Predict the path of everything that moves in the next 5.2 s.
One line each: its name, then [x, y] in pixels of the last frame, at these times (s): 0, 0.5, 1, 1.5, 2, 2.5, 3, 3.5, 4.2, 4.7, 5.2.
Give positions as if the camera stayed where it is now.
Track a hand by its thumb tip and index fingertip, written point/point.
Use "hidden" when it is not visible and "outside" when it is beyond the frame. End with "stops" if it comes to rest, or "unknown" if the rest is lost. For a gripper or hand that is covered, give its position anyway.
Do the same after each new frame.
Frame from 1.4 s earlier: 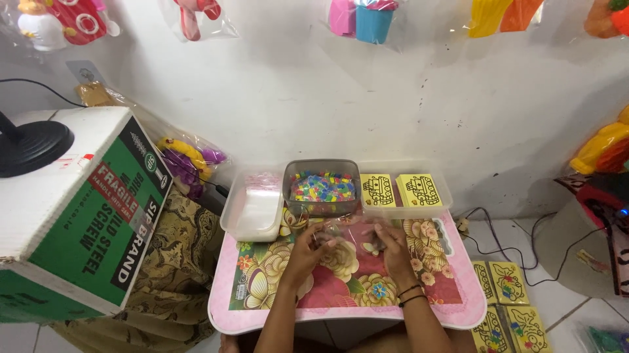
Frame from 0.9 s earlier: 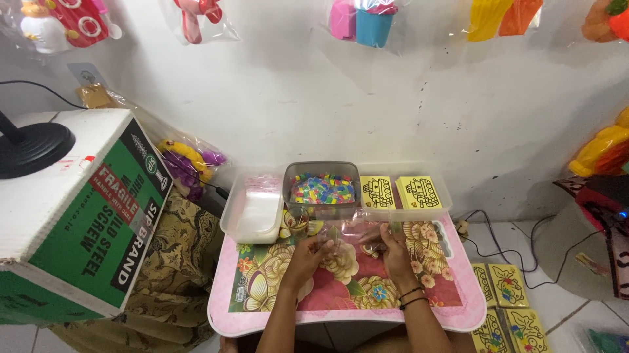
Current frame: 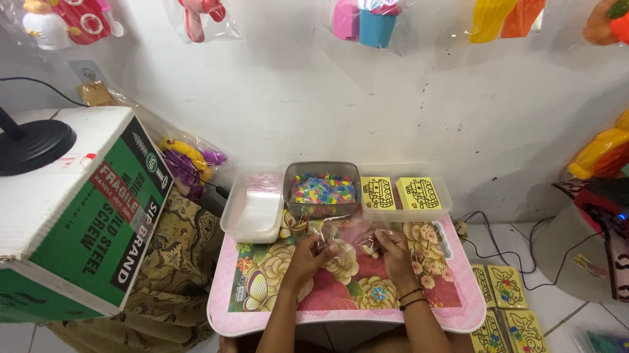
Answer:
yellow card with tank drawing: [419, 192] [419, 192] [419, 192] [419, 192] [419, 192] [419, 192] [418, 191] [429, 179] [411, 225] [401, 234] [403, 240]
left hand: [336, 247]/[330, 250] [330, 238]/[333, 253] [333, 241]/[337, 248] [329, 232]/[334, 251] [334, 238]/[341, 243] [334, 237]/[343, 240] [332, 237]/[334, 248] [330, 237]/[336, 244] [327, 236]/[331, 246] stops
right hand: [380, 227]/[370, 234] [375, 230]/[368, 239] [389, 230]/[378, 219] [385, 230]/[370, 215] [395, 224]/[376, 219] [419, 182]/[419, 185] [414, 200]/[424, 200] [455, 185]/[451, 175] [422, 236]/[426, 224] [412, 239]/[424, 217] [417, 236]/[429, 219]

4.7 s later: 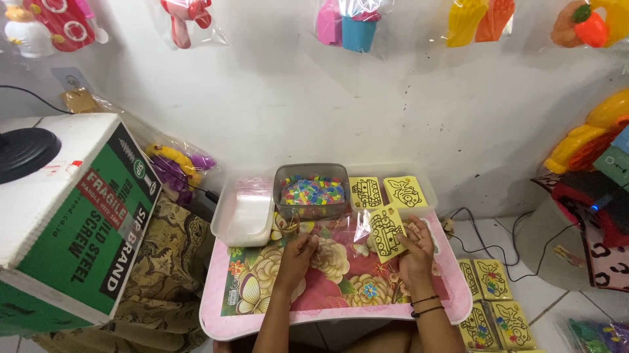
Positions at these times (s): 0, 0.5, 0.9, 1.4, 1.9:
clear plastic bag: [344, 229] [342, 233] [342, 238] [345, 244] [343, 247]
yellow card with tank drawing: [388, 233] [391, 239] [381, 243] [373, 244] [365, 245]
right hand: [399, 238]/[410, 216] [404, 235]/[415, 218] [394, 231]/[400, 220] [389, 234]/[391, 216] [373, 245]/[381, 221]

